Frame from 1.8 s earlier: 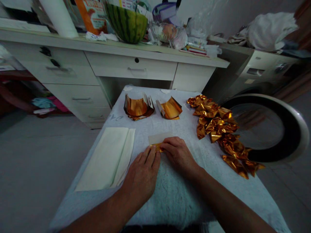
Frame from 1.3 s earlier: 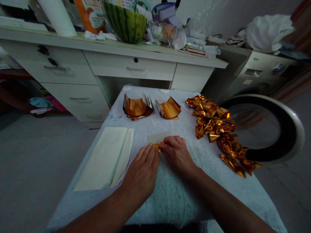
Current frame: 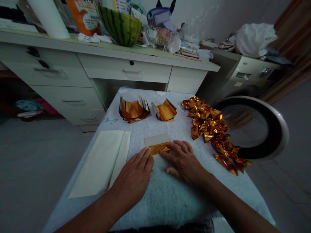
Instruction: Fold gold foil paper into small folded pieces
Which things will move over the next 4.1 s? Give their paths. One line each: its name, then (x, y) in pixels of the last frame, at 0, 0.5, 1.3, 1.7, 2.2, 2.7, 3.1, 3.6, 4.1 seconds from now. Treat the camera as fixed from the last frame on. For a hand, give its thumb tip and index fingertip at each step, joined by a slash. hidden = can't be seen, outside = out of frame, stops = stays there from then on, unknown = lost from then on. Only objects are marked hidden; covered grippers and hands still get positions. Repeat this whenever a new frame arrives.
left hand: (149, 168)/(152, 157) (148, 168)/(151, 158) (149, 168)/(153, 158) (148, 164)/(152, 151) (146, 150)/(150, 152) (149, 149)/(154, 144) (152, 153)/(155, 145) (157, 154)/(159, 153) (156, 153)/(158, 155)
right hand: (164, 172)/(160, 153) (174, 166)/(170, 149) (157, 155)/(155, 152) (157, 152)/(155, 152) (163, 152)/(159, 146) (166, 151)/(161, 151) (160, 151)/(158, 152) (162, 152)/(161, 149) (163, 152)/(163, 152)

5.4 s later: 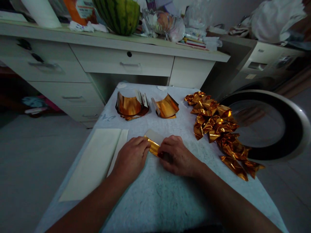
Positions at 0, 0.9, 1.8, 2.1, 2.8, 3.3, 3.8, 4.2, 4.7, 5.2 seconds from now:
left hand: (148, 148)/(151, 149) (145, 151)/(149, 149) (154, 168)/(144, 145) (147, 152)/(150, 141) (154, 158)/(158, 154) (154, 151)/(157, 154) (154, 152)/(156, 155) (154, 150)/(156, 153) (154, 150)/(155, 153) (152, 150)/(156, 150)
right hand: (162, 161)/(159, 157) (163, 167)/(159, 164) (164, 163)/(161, 164) (163, 162)/(161, 164) (162, 156)/(159, 157) (165, 153)/(161, 151) (163, 153)/(163, 152) (162, 149)/(165, 151) stops

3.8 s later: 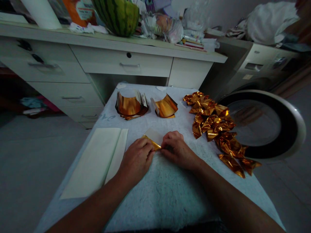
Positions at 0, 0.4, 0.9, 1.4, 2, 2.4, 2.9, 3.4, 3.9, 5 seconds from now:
left hand: (153, 151)/(155, 154) (153, 149)/(155, 151) (153, 149)/(154, 151) (152, 149)/(155, 149) (153, 149)/(160, 148) (154, 148)/(159, 147) (153, 149)/(159, 147) (154, 149)/(160, 148) (153, 149)/(151, 128) (154, 143)/(145, 126)
right hand: (162, 151)/(162, 151) (161, 148)/(164, 150) (162, 148)/(164, 150) (162, 147)/(164, 150) (163, 147)/(163, 147) (157, 148)/(162, 143) (166, 149)/(165, 137) (171, 147)/(168, 135) (162, 149)/(165, 139) (164, 139)/(166, 144)

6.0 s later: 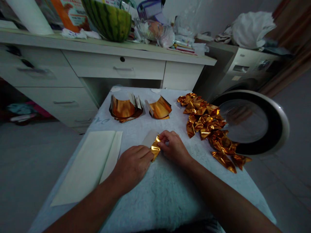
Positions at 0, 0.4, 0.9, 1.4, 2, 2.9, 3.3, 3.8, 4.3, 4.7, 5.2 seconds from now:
left hand: (151, 158)/(153, 160) (150, 159)/(151, 162) (149, 157)/(150, 159) (146, 157)/(147, 160) (147, 159)/(147, 160) (146, 154)/(146, 157) (146, 154)/(146, 157) (144, 154)/(151, 151) (144, 155)/(150, 152) stops
right hand: (159, 143)/(159, 141) (160, 148)/(155, 151) (154, 156)/(153, 155) (154, 155)/(154, 156) (154, 160)/(152, 157) (153, 152)/(154, 154) (153, 152)/(153, 154) (152, 151)/(154, 150) (150, 153)/(152, 146) (156, 153)/(148, 139) (163, 152)/(149, 136)

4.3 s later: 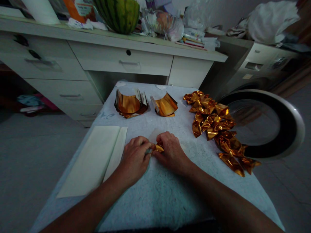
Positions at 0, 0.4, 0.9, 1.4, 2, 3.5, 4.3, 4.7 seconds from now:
small gold foil paper sheet with white backing: (155, 143) (156, 143) (156, 144) (158, 142) (155, 141) (159, 130) (156, 141) (154, 141)
left hand: (149, 153)/(154, 150) (147, 154)/(155, 150) (147, 154)/(156, 149) (153, 152)/(156, 150) (153, 151)/(150, 129) (151, 140)/(151, 132) (147, 142)/(153, 131) (149, 141)/(151, 131)
right hand: (155, 151)/(157, 144) (160, 151)/(153, 137) (168, 150)/(154, 134) (165, 137)/(166, 134) (164, 142)/(164, 140) (160, 142)/(157, 141) (172, 148)/(160, 139) (157, 155)/(153, 156)

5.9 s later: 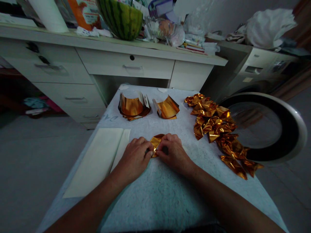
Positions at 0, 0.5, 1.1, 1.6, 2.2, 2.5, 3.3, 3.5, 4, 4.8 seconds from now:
left hand: (151, 151)/(153, 153) (151, 154)/(153, 154) (151, 152)/(153, 153) (153, 154)/(153, 153) (152, 155)/(154, 154) (152, 154)/(154, 154) (149, 155)/(155, 154) (153, 152)/(156, 154) (153, 151)/(154, 151) (149, 140)/(151, 140)
right hand: (157, 152)/(158, 153) (157, 151)/(158, 153) (157, 151)/(159, 152) (158, 151)/(159, 149) (157, 152)/(158, 150) (159, 152)/(159, 146) (166, 139)/(161, 140) (166, 141)/(163, 142) (167, 143)/(167, 145) (165, 148)/(166, 149)

